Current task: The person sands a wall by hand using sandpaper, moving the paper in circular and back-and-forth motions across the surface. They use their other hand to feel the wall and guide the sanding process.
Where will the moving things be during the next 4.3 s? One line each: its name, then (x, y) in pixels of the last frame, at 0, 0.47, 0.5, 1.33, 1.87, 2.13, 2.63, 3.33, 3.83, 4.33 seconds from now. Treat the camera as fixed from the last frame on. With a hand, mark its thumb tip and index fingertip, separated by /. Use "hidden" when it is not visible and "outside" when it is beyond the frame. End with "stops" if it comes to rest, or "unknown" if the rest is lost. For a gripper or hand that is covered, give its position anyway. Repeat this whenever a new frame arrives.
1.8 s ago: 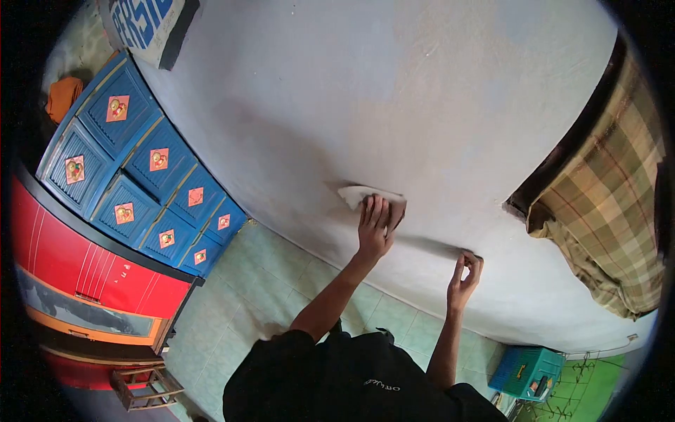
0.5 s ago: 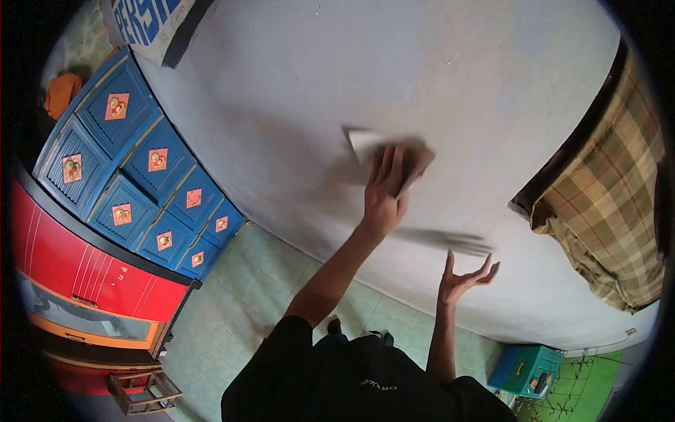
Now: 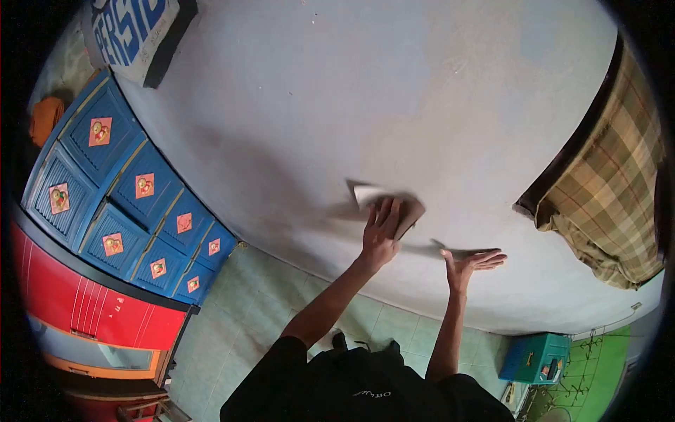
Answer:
folded sandpaper sheet: (389, 207) (379, 226) (379, 226) (380, 119) (381, 114) (382, 189) (413, 117) (424, 89) (445, 37) (502, 51)
left hand: (397, 224)/(404, 204) (388, 238)/(395, 220) (386, 241)/(392, 222) (397, 150)/(395, 120) (401, 149)/(399, 117) (396, 201)/(396, 178) (437, 145)/(437, 112) (453, 116)/(450, 76) (482, 72)/(475, 27) (532, 85)/(526, 40)

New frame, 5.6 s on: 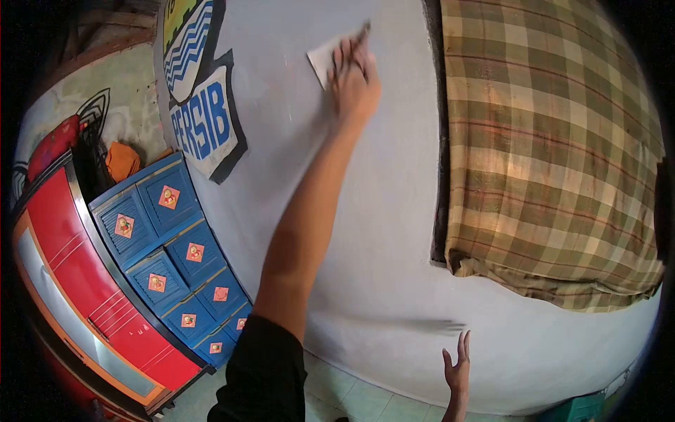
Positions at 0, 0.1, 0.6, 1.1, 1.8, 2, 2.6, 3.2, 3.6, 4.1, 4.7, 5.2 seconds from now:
folded sandpaper sheet: (339, 59) (325, 33) (307, 60) (297, 63) (282, 33) (289, 67) (286, 66) (284, 49) (286, 63) (295, 63) (306, 77) (313, 54)
left hand: (371, 56)/(358, 35) (358, 29)/(342, 14) (336, 55)/(324, 37) (319, 57)/(315, 44) (302, 31)/(302, 34) (307, 58)/(309, 59) (305, 55)/(301, 52) (298, 35)/(298, 46) (301, 49)/(300, 60) (314, 54)/(313, 63) (325, 74)/(321, 71) (339, 59)/(337, 46)
right hand: (445, 349)/(464, 329) (437, 346)/(454, 326) (404, 270)/(399, 255) (402, 253)/(401, 235) (407, 281)/(410, 268) (406, 290)/(410, 283) (405, 290)/(409, 284) (404, 291)/(409, 284) stops

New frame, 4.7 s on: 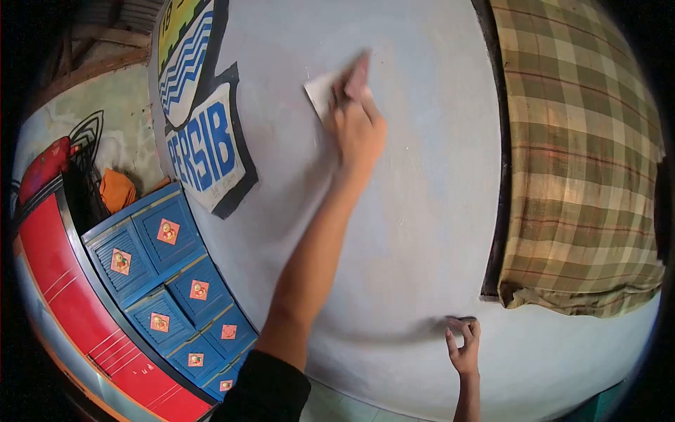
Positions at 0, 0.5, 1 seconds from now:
folded sandpaper sheet: (339, 91) (347, 63) (350, 74)
left hand: (365, 87)/(355, 85) (382, 70)/(375, 54) (384, 72)/(373, 61)

